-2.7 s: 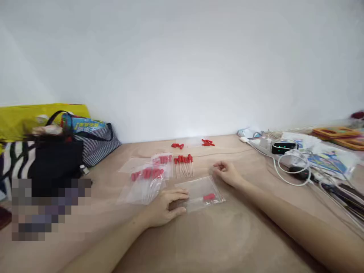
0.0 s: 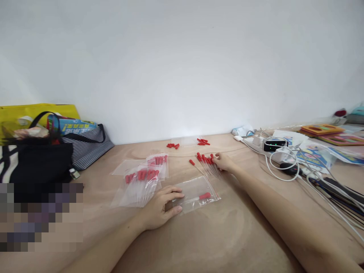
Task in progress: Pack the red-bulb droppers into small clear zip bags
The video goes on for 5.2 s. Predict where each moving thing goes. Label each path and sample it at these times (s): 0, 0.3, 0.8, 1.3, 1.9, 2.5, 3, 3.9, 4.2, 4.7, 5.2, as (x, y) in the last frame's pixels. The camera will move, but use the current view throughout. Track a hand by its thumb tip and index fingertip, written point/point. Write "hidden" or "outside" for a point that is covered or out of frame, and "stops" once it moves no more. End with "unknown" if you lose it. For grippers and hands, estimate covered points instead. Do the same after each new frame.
red-bulb dropper: (214, 162) (218, 163) (216, 176) (198, 195) (198, 196) (198, 196) hidden hidden hidden hidden hidden
red-bulb dropper: (196, 168) (196, 168) (196, 168) (196, 168) (183, 169) (224, 172) (199, 190) (197, 192) (197, 192) (197, 192) hidden
red-bulb dropper: hidden (215, 167) (215, 167) (215, 167) (215, 167) (215, 167) (215, 167) (216, 163) (227, 162) (211, 180) (197, 192)
left hand: (181, 208)/(186, 198) (181, 208)/(186, 198) (180, 208)/(185, 191) (180, 209)/(186, 196) (178, 214)/(187, 201) (180, 212)/(187, 196) (180, 212)/(186, 190) (180, 213)/(188, 198) (180, 213)/(188, 198) (180, 212)/(185, 184) (180, 212)/(186, 189)
right hand: (212, 160)/(214, 157) (218, 159)/(221, 152) (217, 173)/(219, 169) (209, 191)/(205, 195) (181, 170)/(180, 165) (225, 166)/(230, 162) (206, 186)/(205, 187) (210, 159)/(211, 159) (227, 156)/(227, 157) (217, 171)/(221, 171) (205, 187)/(201, 188)

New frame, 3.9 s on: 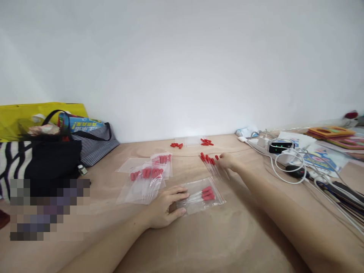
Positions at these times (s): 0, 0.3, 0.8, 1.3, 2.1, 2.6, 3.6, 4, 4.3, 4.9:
red-bulb dropper: (220, 163) (231, 163) (215, 180) (201, 191) hidden hidden hidden hidden hidden hidden
red-bulb dropper: (216, 168) (216, 168) (216, 168) (216, 168) (216, 166) (228, 165) (205, 184) (200, 191) hidden hidden
left hand: (184, 212)/(191, 197) (184, 211)/(191, 197) (183, 210)/(188, 183) (184, 211)/(190, 188) (185, 212)/(191, 195) stops
right hand: (214, 159)/(215, 159) (232, 157)/(231, 158) (221, 172)/(225, 171) (209, 186)/(204, 188) (216, 168)/(217, 165) (224, 167)/(227, 155) (212, 179)/(209, 180) (211, 186)/(208, 188) (208, 182)/(207, 187) (216, 196)/(216, 194)

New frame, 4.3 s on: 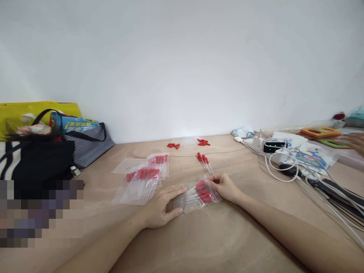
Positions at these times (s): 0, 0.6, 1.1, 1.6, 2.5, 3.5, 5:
clear zip bag: (196, 196) (197, 195) (197, 196) (195, 196) (180, 193) (176, 172) (176, 172)
clear zip bag: (127, 166) (127, 166) (127, 166) (127, 166) (127, 166) (129, 160) (185, 195)
left hand: (181, 211)/(188, 191) (181, 210)/(189, 192) (180, 211)/(186, 189) (181, 215)/(187, 190) (182, 170)/(184, 170) (120, 153)/(117, 155) (194, 210)/(195, 188)
right hand: (204, 182)/(203, 187) (212, 195)/(212, 193) (212, 198)/(211, 195) (208, 196)/(210, 196) (206, 189)/(210, 188) (206, 191)/(211, 192) (207, 212)/(205, 208)

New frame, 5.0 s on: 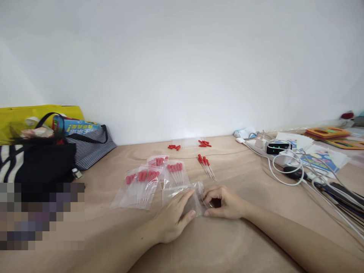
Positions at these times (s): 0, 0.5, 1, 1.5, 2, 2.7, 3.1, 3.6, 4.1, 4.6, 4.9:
clear zip bag: (185, 199) (190, 196) (196, 197) (196, 197) (195, 197) (195, 196) (197, 198) stops
red-bulb dropper: (210, 169) (210, 169) (210, 167) (211, 163) (217, 177) (197, 195) (197, 201) stops
red-bulb dropper: hidden hidden hidden (210, 168) (210, 168) (210, 168) (210, 168) (222, 165) (214, 179) (199, 196) (197, 197)
left hand: (194, 214)/(196, 192) (180, 213)/(185, 192) (183, 214)/(188, 194) (183, 215)/(188, 194) (183, 213)/(188, 192) (184, 211)/(188, 194) (184, 213)/(190, 202) (184, 212)/(188, 205) (180, 216)/(187, 196) (182, 216)/(188, 196) (182, 216)/(189, 199)
right hand: (207, 218)/(206, 213) (209, 198)/(214, 203) (205, 157)/(206, 157) (208, 152)/(209, 157) (225, 164)/(225, 169) (209, 190)/(203, 189) (209, 161)/(210, 163) (222, 153)/(222, 157) (222, 169)/(223, 170) (207, 191)/(213, 198) (208, 190)/(216, 200)

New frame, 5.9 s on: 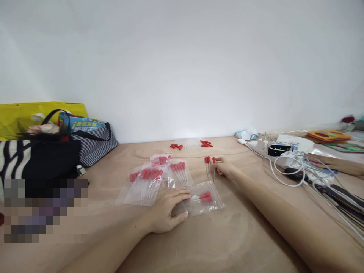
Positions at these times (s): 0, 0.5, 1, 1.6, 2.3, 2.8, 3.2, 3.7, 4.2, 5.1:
red-bulb dropper: (216, 172) (226, 179) (228, 178) (203, 191) (198, 190) (198, 190) hidden hidden hidden hidden
red-bulb dropper: (210, 166) (210, 166) (210, 166) (210, 166) (210, 166) (220, 169) (231, 173) (232, 175) (224, 180) (203, 193)
left hand: (187, 216)/(192, 198) (187, 215)/(193, 198) (186, 215)/(190, 193) (186, 215)/(191, 191) (186, 216)/(193, 194) (186, 216)/(194, 199) (187, 215)/(192, 201) (186, 215)/(187, 207) (186, 215)/(188, 204) (187, 215)/(191, 191)

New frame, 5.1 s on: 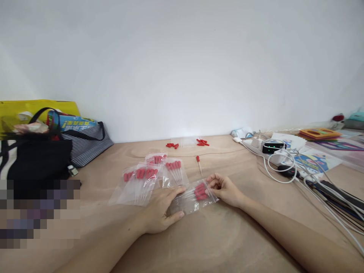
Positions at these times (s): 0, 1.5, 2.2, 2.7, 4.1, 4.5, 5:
clear zip bag: (195, 196) (197, 197) (197, 195) (193, 195) (203, 202) (224, 201) (205, 175)
red-bulb dropper: (200, 165) hidden (220, 180) (210, 194) (202, 209) hidden hidden
left hand: (182, 215)/(186, 191) (181, 216)/(189, 199) (182, 214)/(190, 197) (181, 213)/(189, 196) (184, 223)/(196, 209) (204, 206)/(216, 205) (207, 189)/(206, 180)

